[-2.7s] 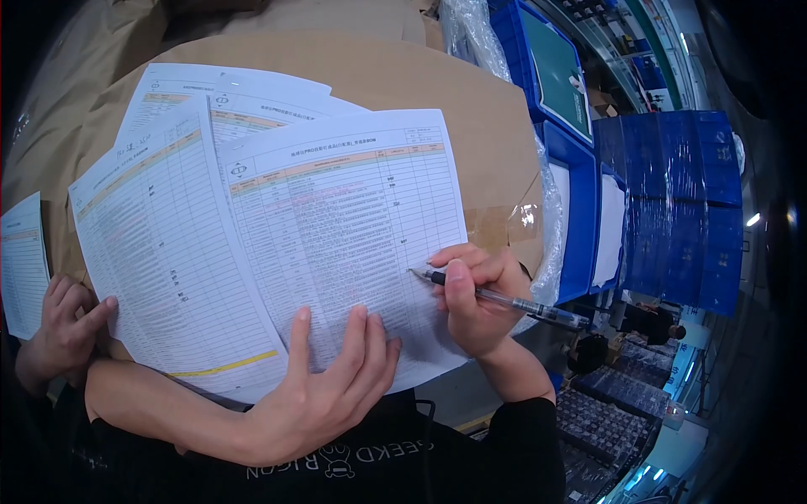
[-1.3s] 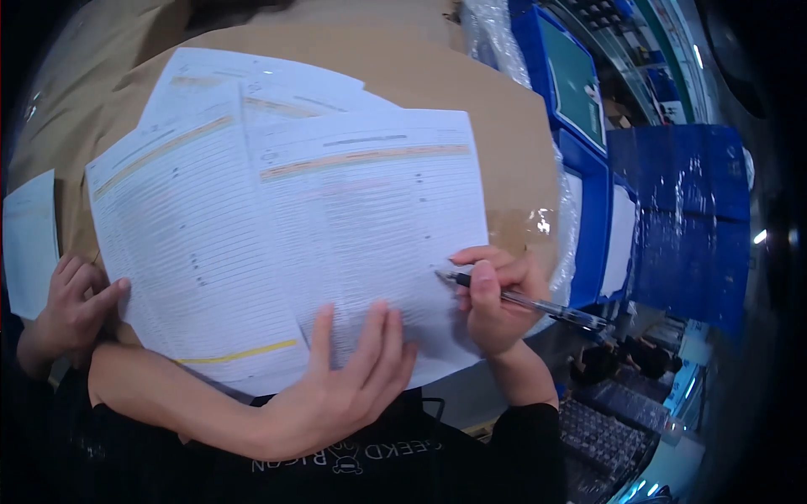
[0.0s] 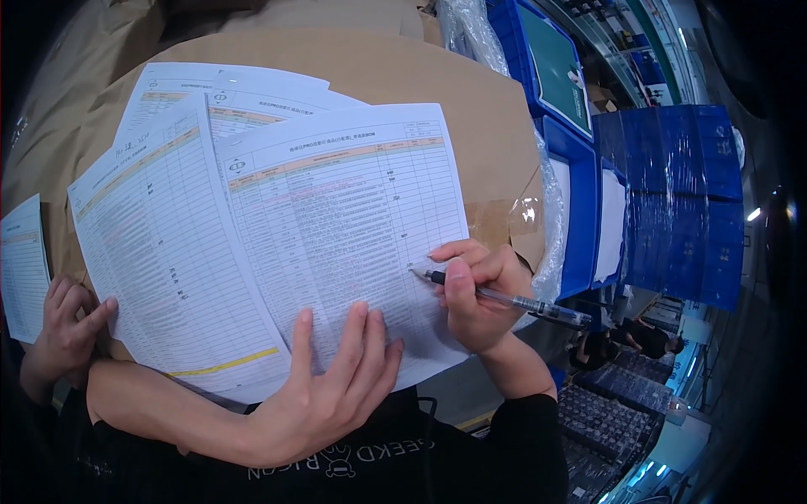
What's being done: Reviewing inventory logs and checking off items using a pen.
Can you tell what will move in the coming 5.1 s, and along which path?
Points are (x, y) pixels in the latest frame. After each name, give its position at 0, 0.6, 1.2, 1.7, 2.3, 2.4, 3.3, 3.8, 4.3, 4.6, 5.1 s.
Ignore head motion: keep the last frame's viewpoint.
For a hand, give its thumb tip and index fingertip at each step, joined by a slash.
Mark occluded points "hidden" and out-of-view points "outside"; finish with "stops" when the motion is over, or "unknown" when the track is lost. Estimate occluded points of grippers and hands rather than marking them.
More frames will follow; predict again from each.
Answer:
black and clear pen: (501, 296) (502, 296) (512, 280) (517, 281) (525, 276) (523, 274) (525, 272) (516, 283) (502, 300) stops
left hand: (364, 388)/(386, 346) (363, 389)/(384, 347) (375, 393)/(392, 349) (311, 387)/(336, 339) (105, 324)/(130, 314) (104, 323)/(130, 313) (107, 321)/(134, 310) (232, 353)/(262, 311) (364, 384)/(383, 344) (362, 387)/(380, 348) unknown
right hand: (452, 263)/(468, 281) (447, 265)/(467, 282) (488, 249)/(488, 256) (486, 245)/(489, 257) (496, 246)/(496, 258) (498, 245)/(495, 257) (501, 242)/(500, 255) (483, 250)/(490, 262) (455, 264)/(469, 279) stops

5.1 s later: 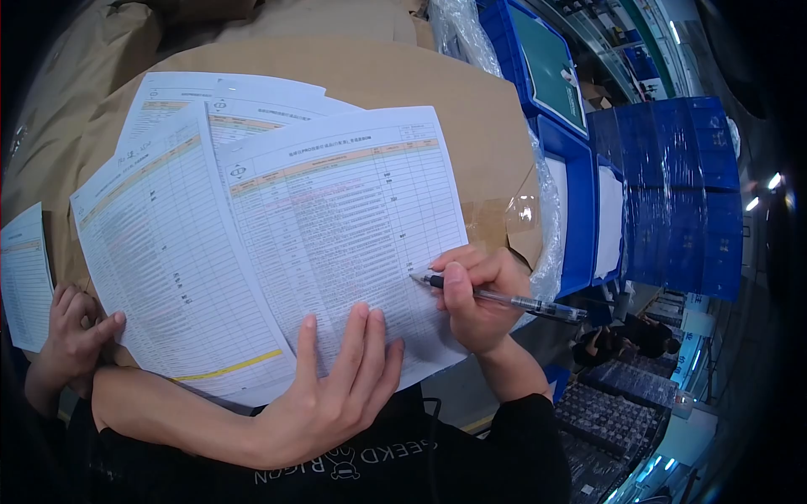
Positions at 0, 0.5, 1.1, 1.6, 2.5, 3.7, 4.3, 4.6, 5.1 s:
black and clear pen: (499, 297) (510, 297) (502, 297) (500, 297) (509, 290) (514, 289) (509, 287) (506, 309) (509, 305)
right hand: (453, 263)/(466, 281) (461, 265)/(473, 277) (456, 267)/(470, 277) (454, 265)/(470, 277) (476, 258)/(483, 269) (482, 255)/(485, 271) (480, 258)/(488, 272) (469, 283)/(480, 289) (472, 276)/(480, 285)

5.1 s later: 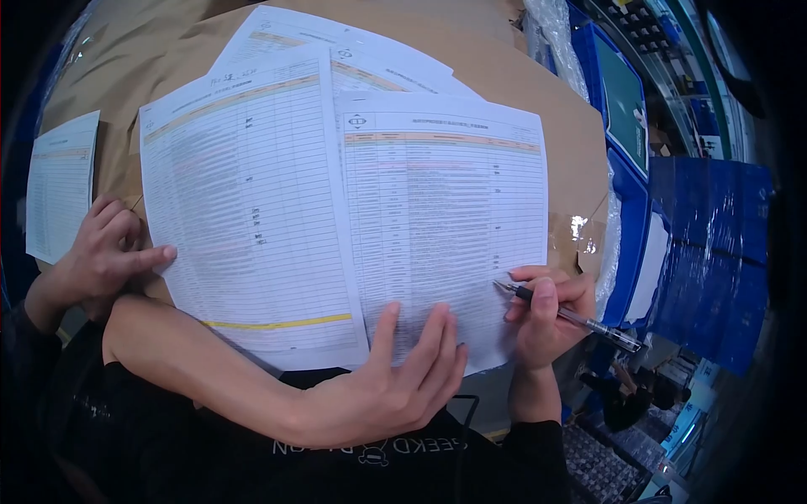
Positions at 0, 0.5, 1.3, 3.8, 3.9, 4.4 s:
left hand: (415, 392)/(439, 351) (146, 256)/(184, 257) (144, 256)/(179, 263) (426, 389)/(443, 346) (426, 392)/(444, 347) (423, 396)/(449, 351)

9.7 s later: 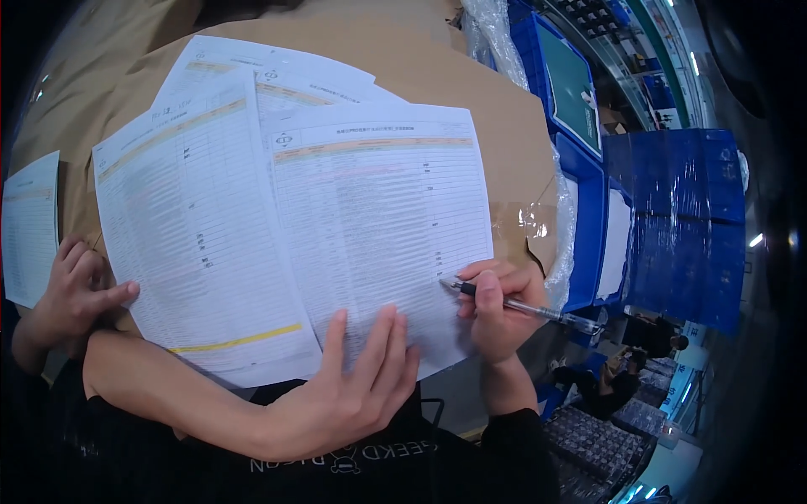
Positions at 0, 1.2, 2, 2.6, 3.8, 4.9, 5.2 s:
left hand: (370, 395)/(386, 355) (323, 375)/(353, 336) (376, 392)/(398, 350) stops

